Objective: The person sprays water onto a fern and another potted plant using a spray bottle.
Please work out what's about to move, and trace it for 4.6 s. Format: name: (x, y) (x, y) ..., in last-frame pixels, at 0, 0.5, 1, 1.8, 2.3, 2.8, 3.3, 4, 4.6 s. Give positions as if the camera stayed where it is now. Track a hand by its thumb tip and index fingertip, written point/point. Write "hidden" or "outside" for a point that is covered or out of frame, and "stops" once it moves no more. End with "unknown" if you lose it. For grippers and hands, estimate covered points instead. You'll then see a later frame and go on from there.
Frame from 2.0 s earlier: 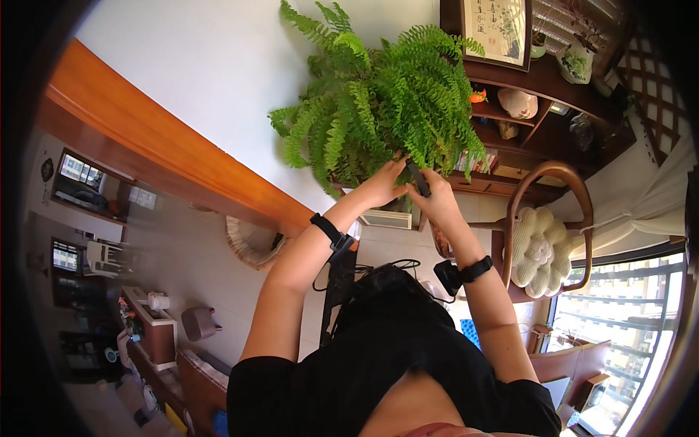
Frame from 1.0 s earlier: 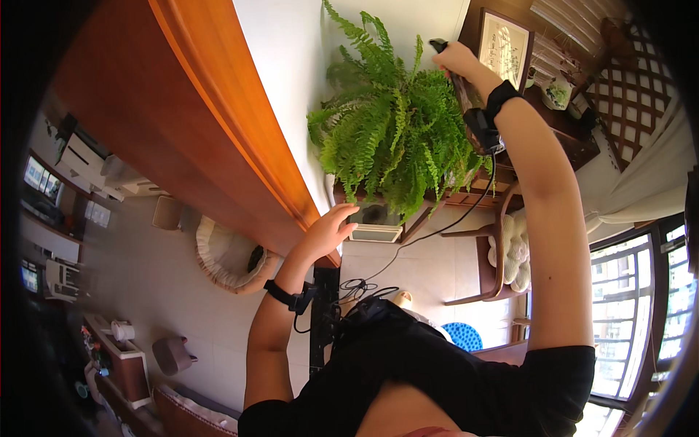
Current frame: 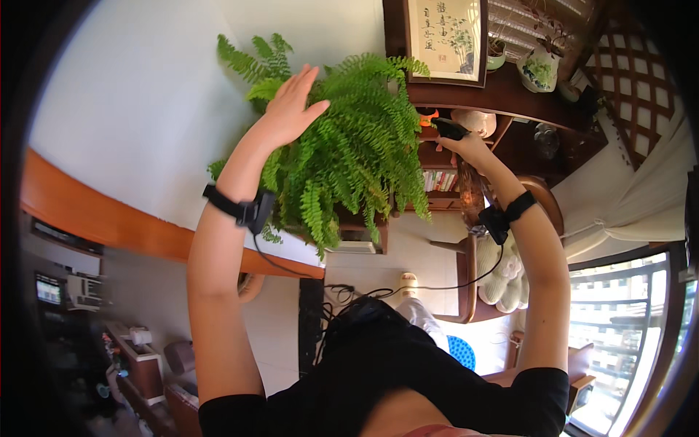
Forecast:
brown translucent spray bottle with black trigger: (467, 178) (469, 165) (460, 151) (397, 141) (382, 140) (379, 139) (386, 130) (385, 103) (425, 139)
left hand: (324, 100)/(313, 65) (376, 72)/(350, 68) (376, 143)/(337, 144) (354, 170)/(342, 157) (357, 172)/(344, 156) (353, 176)/(347, 157) (360, 172)/(353, 150) (369, 166)/(369, 128) (313, 244)/(313, 240)
right hand: (438, 140)/(438, 137) (441, 138)/(435, 135) (432, 125)/(427, 124) (363, 117)/(365, 120) (350, 128)/(363, 132) (342, 121)/(354, 127) (353, 121)/(359, 120) (348, 92)/(358, 94) (393, 106)/(390, 101)

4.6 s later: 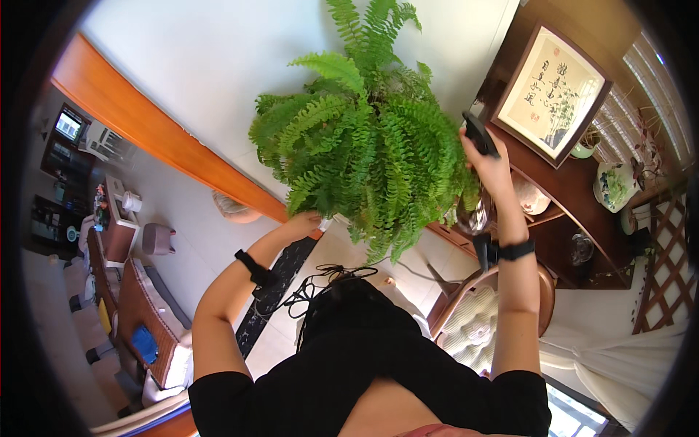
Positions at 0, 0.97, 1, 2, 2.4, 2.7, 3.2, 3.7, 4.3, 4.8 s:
brown translucent spray bottle with black trigger: (474, 188) (445, 238) (445, 239) (435, 240) (416, 247) (406, 277) (287, 264) (174, 249) (121, 230) (116, 193)
left hand: (321, 214)/(324, 210) (378, 199)/(379, 196) (378, 199)/(380, 196) (378, 227)/(380, 223) (315, 205)/(322, 197) (294, 246)/(303, 232) (154, 264)/(157, 254) (138, 316)/(140, 312) (108, 297)/(111, 295) (97, 226)/(98, 222)
right hand: (463, 139)/(463, 132) (451, 203)/(452, 193) (451, 203)/(452, 193) (432, 207)/(431, 197) (413, 214)/(412, 206) (398, 234)/(403, 229) (277, 226)/(279, 220) (167, 239)/(164, 232) (117, 235)/(116, 230) (114, 187)/(113, 183)

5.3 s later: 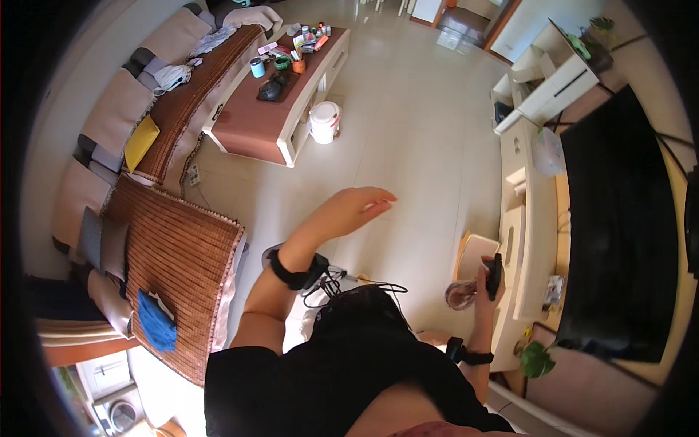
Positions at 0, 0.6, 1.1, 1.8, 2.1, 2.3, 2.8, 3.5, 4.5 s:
brown translucent spray bottle with black trigger: (471, 290) (495, 116) (483, 56) (444, 5) outside outside outside outside outside
left hand: (383, 209)/(388, 201) (386, 51)/(386, 52) (407, 14)/(406, 16) outside outside outside outside outside outside
right hand: (483, 267)/(486, 259) (499, 102)/(500, 100) (482, 48)/(483, 46) outside outside outside outside outside outside

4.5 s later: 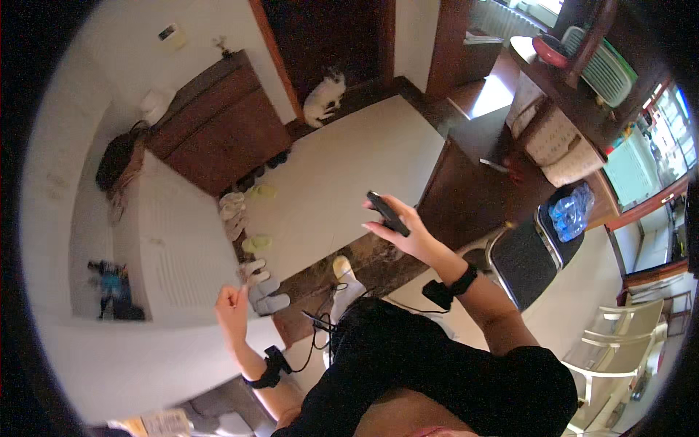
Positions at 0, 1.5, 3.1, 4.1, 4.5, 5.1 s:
brown translucent spray bottle with black trigger: (391, 220) (511, 44) (568, 34) (593, 34) (601, 40) (599, 46)
left hand: (242, 288)/(232, 304) (481, 22)/(475, 19) (546, 20)/(542, 17) (583, 23)/(584, 23) (597, 30)/(598, 29) (603, 34)/(603, 31)
right hand: (365, 229)/(366, 206) (517, 41)/(520, 42) (570, 32)/(571, 33) (596, 29)/(596, 30) (604, 34)/(604, 35) (602, 44)/(603, 45)

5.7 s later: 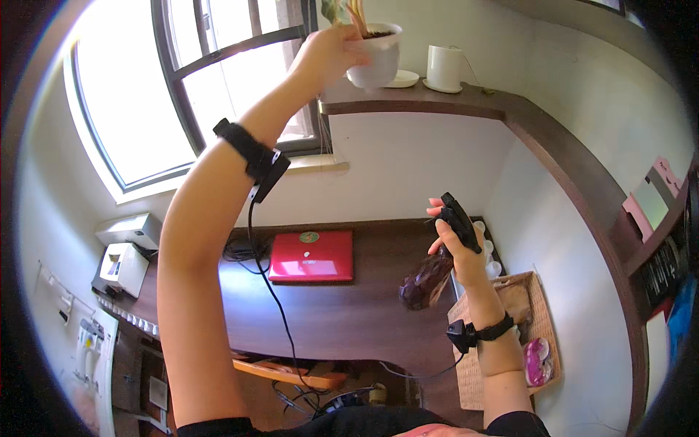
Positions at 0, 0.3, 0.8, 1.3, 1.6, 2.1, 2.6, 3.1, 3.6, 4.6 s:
brown translucent spray bottle with black trigger: (435, 267) (395, 323) outside outside hidden hidden hidden hidden hidden hidden
alocasia plant in a white pot: (374, 55) (338, 149) (326, 435) outside hidden hidden hidden hidden hidden hidden
left hand: (367, 61)/(354, 46) (319, 171)/(311, 144) (262, 435)/(263, 429) outside unknown
right hand: (438, 223)/(437, 203) (410, 269)/(402, 251) outside outside unknown

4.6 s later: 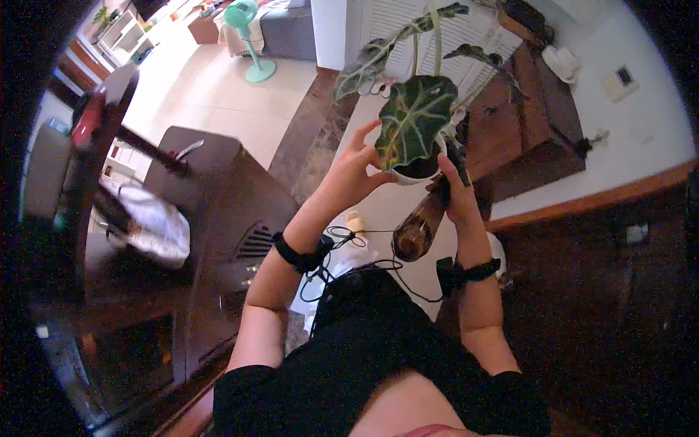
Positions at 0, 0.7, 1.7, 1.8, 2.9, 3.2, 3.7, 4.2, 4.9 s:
brown translucent spray bottle with black trigger: (426, 215) (337, 39) (186, 20) (183, 20) (167, 7) (163, 2) outside outside outside
alocasia plant in a white pot: (416, 158) (310, 22) (164, 26) (161, 28) (135, 24) (129, 23) outside outside outside
left hand: (389, 175)/(392, 145) (309, 37)/(302, 24) (170, 28)/(158, 30) (166, 30)/(154, 31) (137, 25)/(130, 27) (131, 25)/(126, 25) (151, 0)/(146, 1) outside outside
right hand: (441, 159)/(437, 154) (325, 16)/(327, 22) (173, 18)/(175, 23) (169, 20)/(171, 24) (163, 8)/(166, 5) (159, 2)/(161, 1) outside outside outside

